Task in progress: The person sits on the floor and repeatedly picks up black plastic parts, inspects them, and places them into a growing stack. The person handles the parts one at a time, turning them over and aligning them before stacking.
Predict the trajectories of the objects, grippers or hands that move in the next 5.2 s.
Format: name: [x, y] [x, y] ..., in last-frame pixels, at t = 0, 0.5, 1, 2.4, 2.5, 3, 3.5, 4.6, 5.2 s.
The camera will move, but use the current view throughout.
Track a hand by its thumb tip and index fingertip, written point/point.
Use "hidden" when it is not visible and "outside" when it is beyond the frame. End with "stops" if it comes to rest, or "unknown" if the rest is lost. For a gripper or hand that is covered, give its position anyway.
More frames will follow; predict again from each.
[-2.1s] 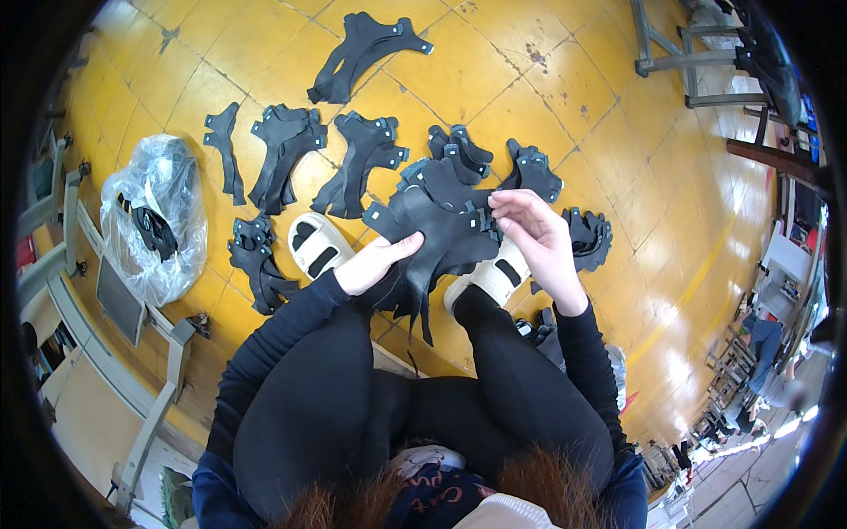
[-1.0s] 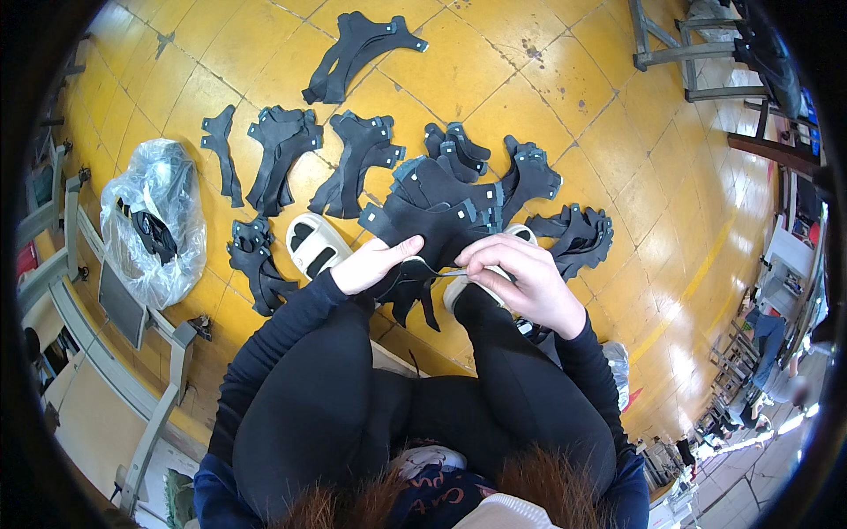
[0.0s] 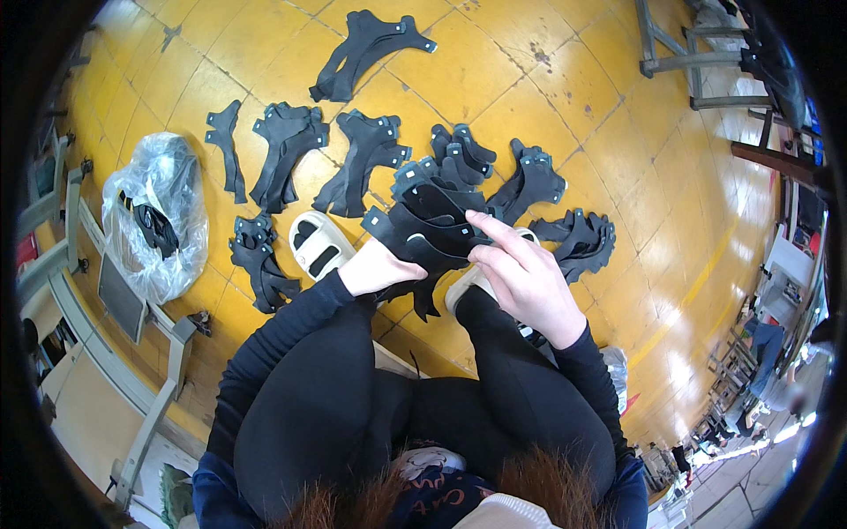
stack of black Y-shaped pieces: [426, 235] [435, 237] [433, 248] [444, 263] [443, 263] [442, 255] [442, 253] [444, 241] [441, 228]
black Y-shaped piece: [457, 241] [623, 153] [478, 180] hidden hidden hidden hidden [488, 228] [490, 209]
left hand: [426, 276]/[430, 232] [433, 280]/[439, 234] [433, 288]/[444, 243] [425, 302]/[438, 266] [427, 301]/[439, 262] [424, 292]/[441, 235] [433, 288]/[449, 239] [441, 287]/[429, 202] [443, 258]/[439, 217]
right hand: [489, 268]/[481, 259] [636, 198]/[634, 185] [499, 232]/[502, 208] [480, 261]/[480, 254] [481, 263]/[479, 256] [470, 261]/[471, 235] [469, 260]/[471, 242] [490, 266]/[489, 231] [476, 267]/[480, 235]

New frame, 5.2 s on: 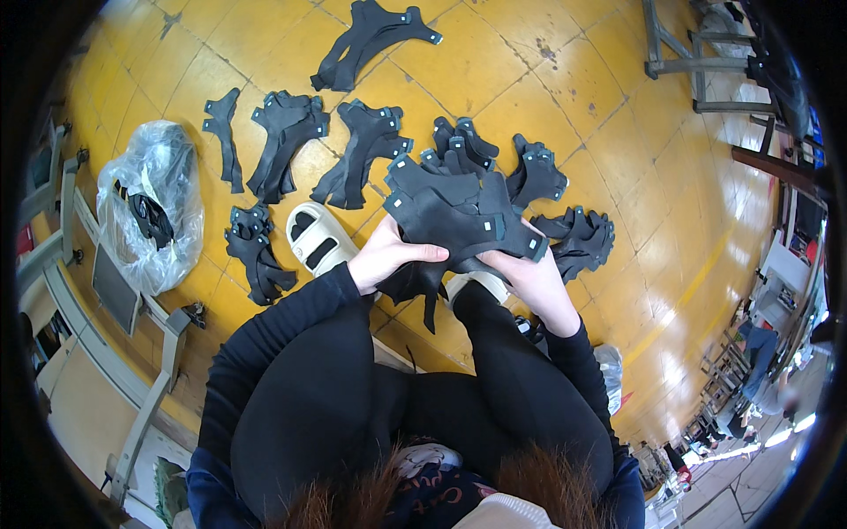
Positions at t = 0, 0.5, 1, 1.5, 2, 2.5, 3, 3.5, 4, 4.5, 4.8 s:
stack of black Y-shaped pieces: [443, 222] [408, 193] [413, 195] [418, 195] [316, 177] [297, 177] [312, 193] [321, 202] [331, 203] [343, 205] [360, 202]
black Y-shaped piece: [494, 205] [454, 164] [459, 172] [453, 176] [389, 107] [369, 36] stops
black Y-shaped piece: hidden [561, 258] [586, 288] hidden hidden hidden hidden hidden hidden hidden hidden
black Y-shaped piece: hidden hidden hidden hidden hidden [313, 154] [338, 147] [480, 39] [553, 130] [480, 205] [509, 178]
left hand: [445, 252]/[440, 211] [422, 225]/[413, 186] [425, 229]/[421, 192] [431, 233]/[430, 202] [324, 202]/[322, 174] [298, 212]/[289, 186] [326, 211]/[315, 180] [329, 228]/[320, 192] [339, 232]/[329, 197] [348, 234]/[339, 198] [351, 243]/[353, 198]
right hand: [478, 263]/[483, 230] [566, 262]/[569, 260] [598, 293]/[603, 283] [470, 217]/[465, 188] [419, 97]/[421, 86] [384, 76]/[381, 72] [385, 134]/[387, 123] [501, 54]/[501, 45] [580, 139]/[579, 131] [519, 199]/[510, 184] [480, 179]/[470, 165]

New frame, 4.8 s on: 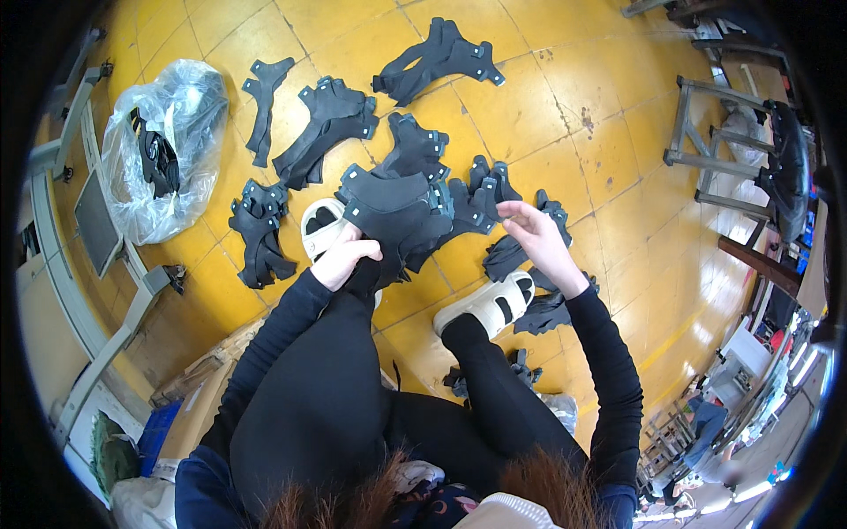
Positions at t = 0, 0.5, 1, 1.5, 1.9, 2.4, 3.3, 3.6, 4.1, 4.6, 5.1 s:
stack of black Y-shaped pieces: [393, 216] [408, 222] [408, 230] [355, 185] [324, 170] [378, 203] [366, 208] [340, 197] [156, 209] [197, 191] [453, 227]
black Y-shaped piece: hidden [416, 218] [432, 229] [480, 199] [440, 217] [454, 211] stops
black Y-shaped piece: hidden hidden hidden hidden hidden [382, 197] [380, 200] [362, 247] [309, 241] [402, 161] [403, 152]
left hand: [376, 253]/[385, 209] [392, 262]/[404, 214] [411, 261]/[419, 239] [353, 207]/[355, 191] [311, 202]/[309, 189] [347, 233]/[350, 229] [359, 242]/[364, 214] [314, 206]/[337, 195] [131, 215]/[141, 196] [176, 196]/[189, 177] [431, 246]/[446, 226]
right hand: [508, 224]/[501, 209] [461, 230]/[457, 204] [455, 242]/[462, 229] [505, 215]/[505, 206] [469, 229]/[462, 217] [456, 176]/[454, 153] [386, 195]/[376, 162] [373, 229]/[362, 220] [327, 229]/[316, 221] [406, 140]/[411, 113] [541, 281]/[537, 270]

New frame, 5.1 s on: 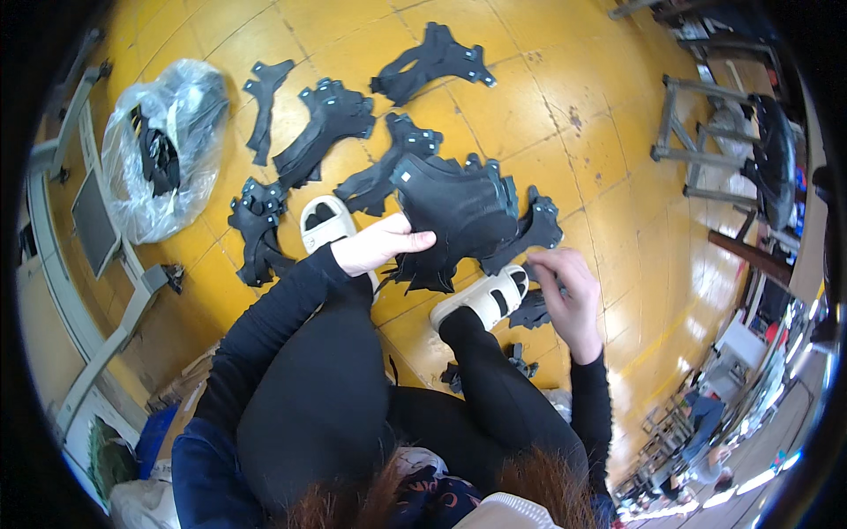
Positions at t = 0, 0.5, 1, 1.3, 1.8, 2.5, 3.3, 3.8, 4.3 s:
stack of black Y-shaped pieces: [453, 218] [451, 252] [450, 247] [456, 229] [458, 231] [457, 250] [445, 225] [454, 258] [458, 287]
black Y-shaped piece: [447, 205] [462, 240] [461, 271] [467, 294] [534, 236] [538, 228] stops
black Y-shaped piece: hidden hidden hidden [456, 219] [459, 221] [470, 238] [515, 323] [559, 133] [415, 114]
left hand: [432, 236]/[445, 218] [459, 272]/[457, 261] [455, 277]/[454, 263] [444, 239]/[448, 233] [454, 241]/[456, 228] [462, 265]/[458, 260] [439, 260]/[446, 224] [439, 293]/[450, 276] [430, 316]/[447, 305]
right hand: [537, 269]/[533, 258] [484, 268]/[494, 247] [488, 277]/[497, 265] [500, 292]/[501, 287] [555, 249]/[556, 239] [490, 259]/[496, 236] [521, 322]/[519, 313] [579, 151]/[574, 139] [449, 120]/[436, 108]

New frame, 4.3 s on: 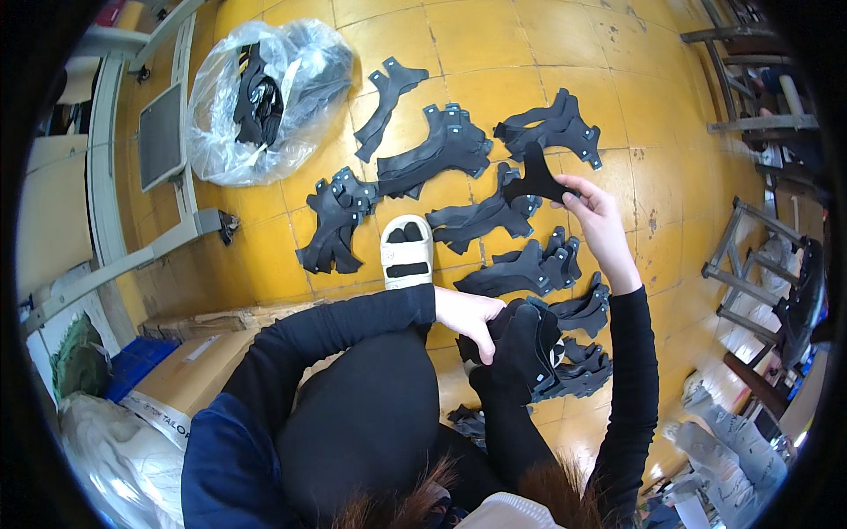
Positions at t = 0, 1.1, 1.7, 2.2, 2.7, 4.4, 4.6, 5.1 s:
stack of black Y-shaped pieces: [520, 346] [528, 347] [512, 358] [488, 359] [494, 316] outside outside outside
black Y-shaped piece: [536, 179] [560, 301] [553, 330] [521, 340] [518, 328] outside [615, 480] hidden
left hand: [488, 364]/[504, 359] [503, 373]/[506, 375] [483, 380]/[504, 371] [465, 374]/[475, 356] [476, 335]/[479, 315] outside outside outside/[649, 526]
right hand: [565, 197]/[556, 180] [575, 318]/[572, 306] [565, 348]/[563, 339] [528, 347]/[529, 342] [527, 340]/[527, 335] outside [618, 489]/[613, 498] [499, 383]/[522, 369]

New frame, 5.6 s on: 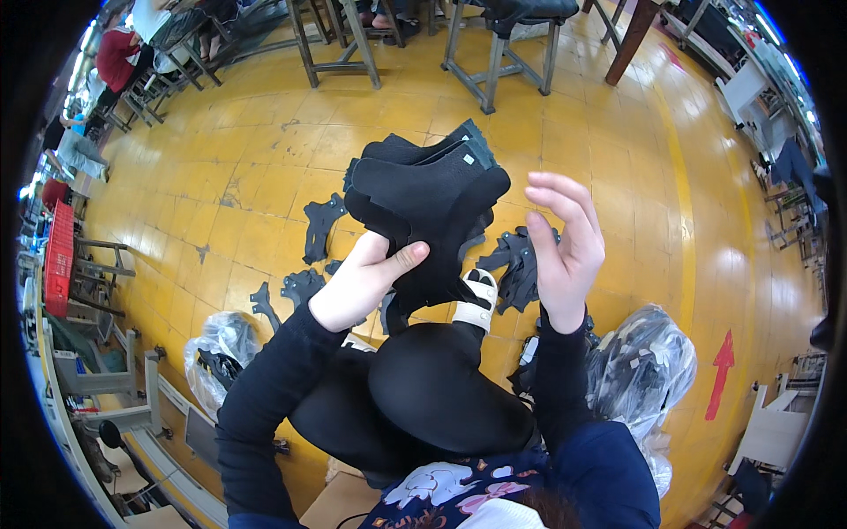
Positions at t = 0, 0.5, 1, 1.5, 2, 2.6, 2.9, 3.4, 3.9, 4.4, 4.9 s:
stack of black Y-shaped pieces: [426, 212] [427, 231] [410, 211] [519, 254] [367, 201] [243, 362] [260, 363] [257, 368] [288, 344] [284, 330] [287, 332]
black Y-shaped piece: [423, 192] [442, 214] [520, 232] [446, 200] [321, 264] [315, 256] [288, 276] [262, 297] stops
left hand: [431, 245]/[435, 209] [445, 255]/[443, 238] [425, 232]/[426, 206] [498, 333]/[481, 239] [361, 274]/[380, 247] [245, 361]/[243, 357] [263, 366]/[264, 363] [261, 371]/[260, 372] [298, 348]/[295, 349] [302, 335]/[297, 324] [288, 339]/[293, 331]
right hand: [529, 213]/[531, 191] [479, 217]/[479, 200] [552, 234]/[562, 221] [482, 203]/[482, 196] [366, 252]/[361, 250] [366, 244]/[361, 243] [342, 260]/[337, 257] [301, 281]/[301, 276] [352, 300]/[350, 302] [296, 300]/[284, 297] [305, 317]/[287, 312]

